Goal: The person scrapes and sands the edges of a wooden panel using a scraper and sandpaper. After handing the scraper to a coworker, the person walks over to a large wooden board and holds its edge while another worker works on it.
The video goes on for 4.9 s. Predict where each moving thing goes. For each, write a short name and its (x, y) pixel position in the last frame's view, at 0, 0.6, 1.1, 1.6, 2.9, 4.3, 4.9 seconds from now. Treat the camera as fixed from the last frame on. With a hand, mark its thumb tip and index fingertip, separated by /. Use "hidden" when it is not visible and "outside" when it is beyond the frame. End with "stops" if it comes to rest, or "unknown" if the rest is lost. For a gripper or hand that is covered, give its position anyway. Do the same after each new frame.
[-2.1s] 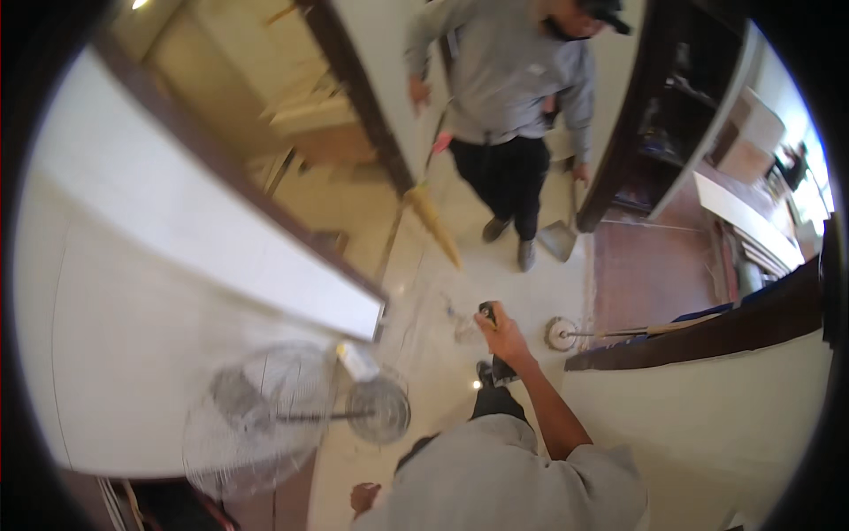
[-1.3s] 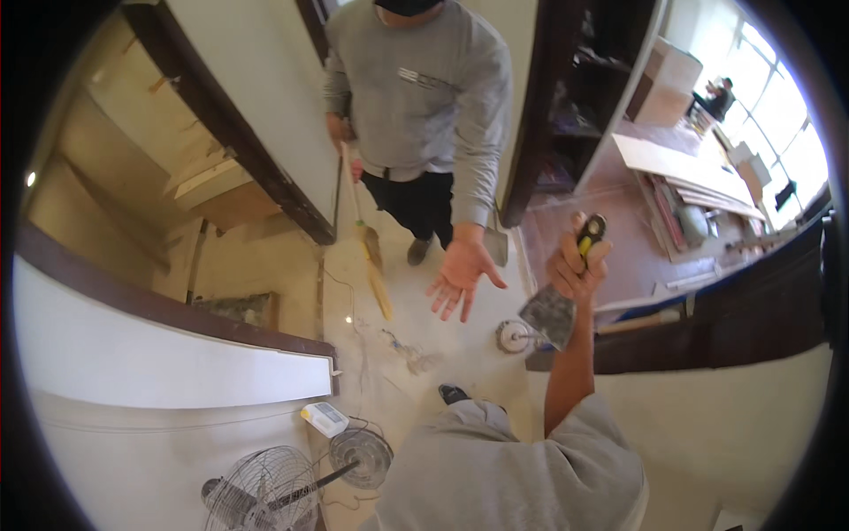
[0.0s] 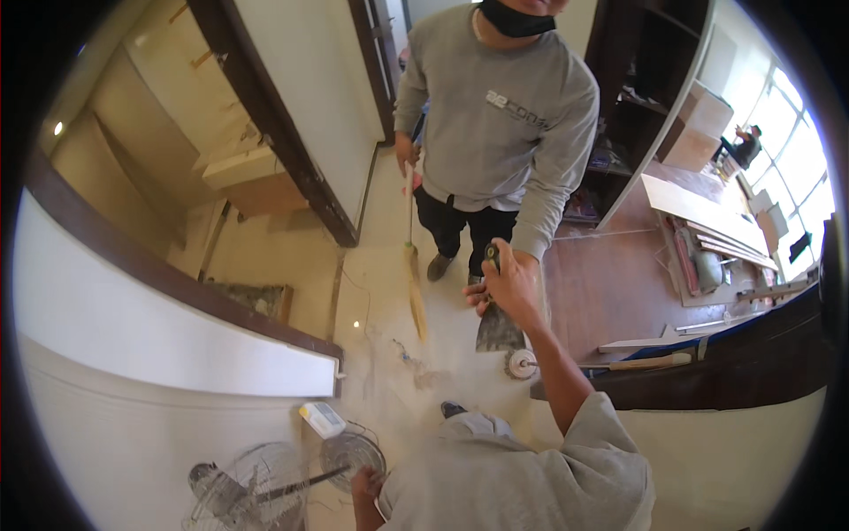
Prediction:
left hand: (365, 466)/(368, 465) (399, 472)/(396, 470) (367, 504)/(366, 484) outside outside unknown
right hand: (482, 266)/(492, 250) (492, 245)/(487, 226) (390, 528)/(377, 530) outside outside unknown

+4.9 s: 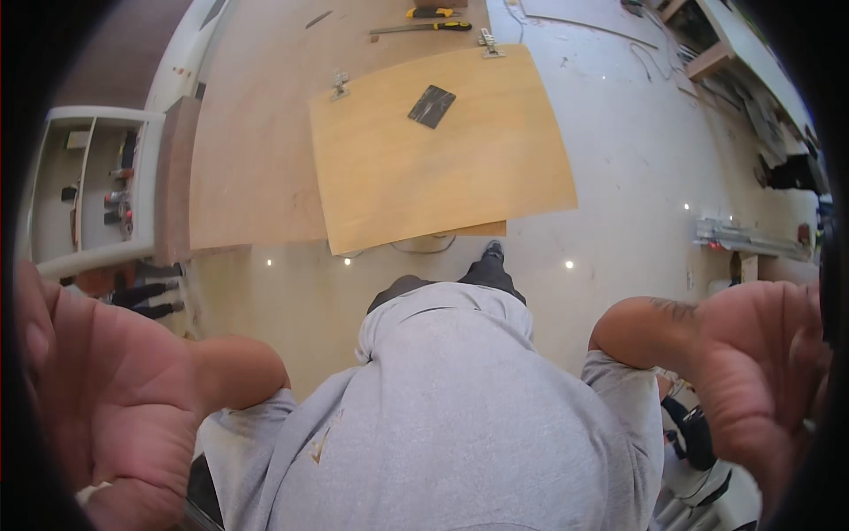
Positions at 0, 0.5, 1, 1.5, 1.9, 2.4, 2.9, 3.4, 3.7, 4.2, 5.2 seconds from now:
black-framed eyeglasses: hidden hidden (449, 272) (557, 256) (685, 272) (782, 271) (795, 253) (817, 210) hidden hidden hidden

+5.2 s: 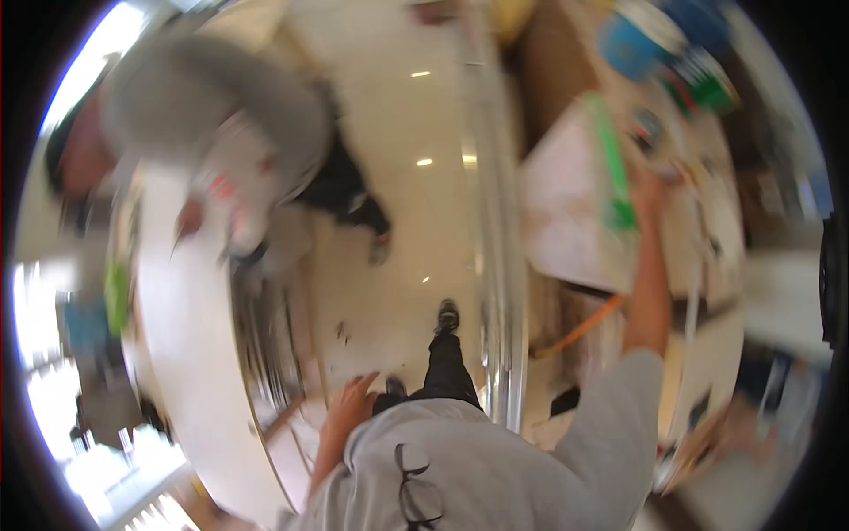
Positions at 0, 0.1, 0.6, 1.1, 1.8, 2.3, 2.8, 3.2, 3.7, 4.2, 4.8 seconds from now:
thin pointed metal file: hidden hidden (670, 148) (688, 154) (684, 176) (421, 320) (344, 368) (381, 351) (371, 401) (376, 426) (339, 521)
left hand: (375, 395)/(376, 373) (379, 389)/(380, 369) (387, 388)/(384, 366) (378, 411)/(374, 392) (367, 430)/(367, 413) (399, 504)/(394, 500) (481, 476)/(474, 472) (478, 479)/(470, 475) (473, 488)/(465, 483) (471, 500)/(462, 496) (462, 521)/(465, 517)
right hand: (623, 168)/(636, 176) (631, 168)/(645, 177) (658, 160)/(666, 157) (681, 150)/(687, 149) (672, 173)/(675, 163) (428, 325)/(430, 315) (353, 368)/(350, 363) (389, 352)/(389, 346) (380, 405)/(382, 397) (384, 432)/(384, 420) (342, 520)/(339, 515)

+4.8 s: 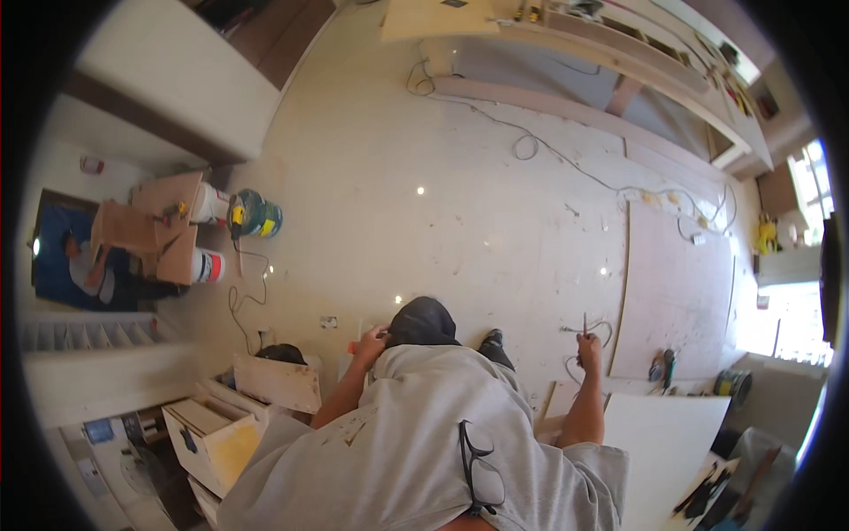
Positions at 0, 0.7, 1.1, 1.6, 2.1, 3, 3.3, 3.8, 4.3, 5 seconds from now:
thin pointed metal file: (585, 328) (493, 211) (411, 106) (365, 80) (385, 188) (363, 284) (368, 305) (420, 374) (422, 360) (369, 360)
left hand: (388, 336)/(388, 327) (345, 264)/(347, 257) (316, 229)/(317, 227) (289, 159)/(293, 157) (324, 67)/(333, 66) (468, 149)/(477, 157) (505, 206)/(510, 213) (643, 350)/(644, 358) (621, 430)/(622, 440) outside
right hand: (578, 335)/(578, 341) (490, 222)/(499, 226) (411, 114)/(421, 113) (367, 83)/(374, 86) (369, 183)/(369, 195) (359, 269)/(351, 272) (372, 292)/(361, 290) (425, 361)/(413, 356) (432, 348)/(423, 340) (384, 352)/(381, 339)

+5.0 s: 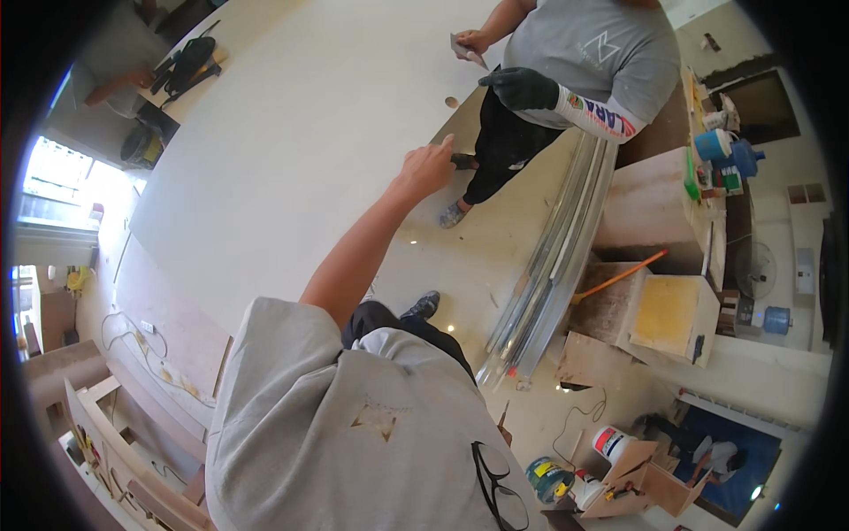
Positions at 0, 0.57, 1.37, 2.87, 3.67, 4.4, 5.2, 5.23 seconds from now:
thin pointed metal file: (504, 417) (516, 402) (537, 374) (514, 395) (526, 373) stops
left hand: (449, 169)/(448, 139) (385, 161)/(382, 139) (349, 156)/(339, 133) (420, 159)/(430, 144) (408, 185)/(417, 169) stops
right hand: (489, 421)/(486, 430) (501, 414)/(504, 424) (523, 390)/(527, 397) (500, 411)/(500, 421) (514, 386)/(517, 395) stops

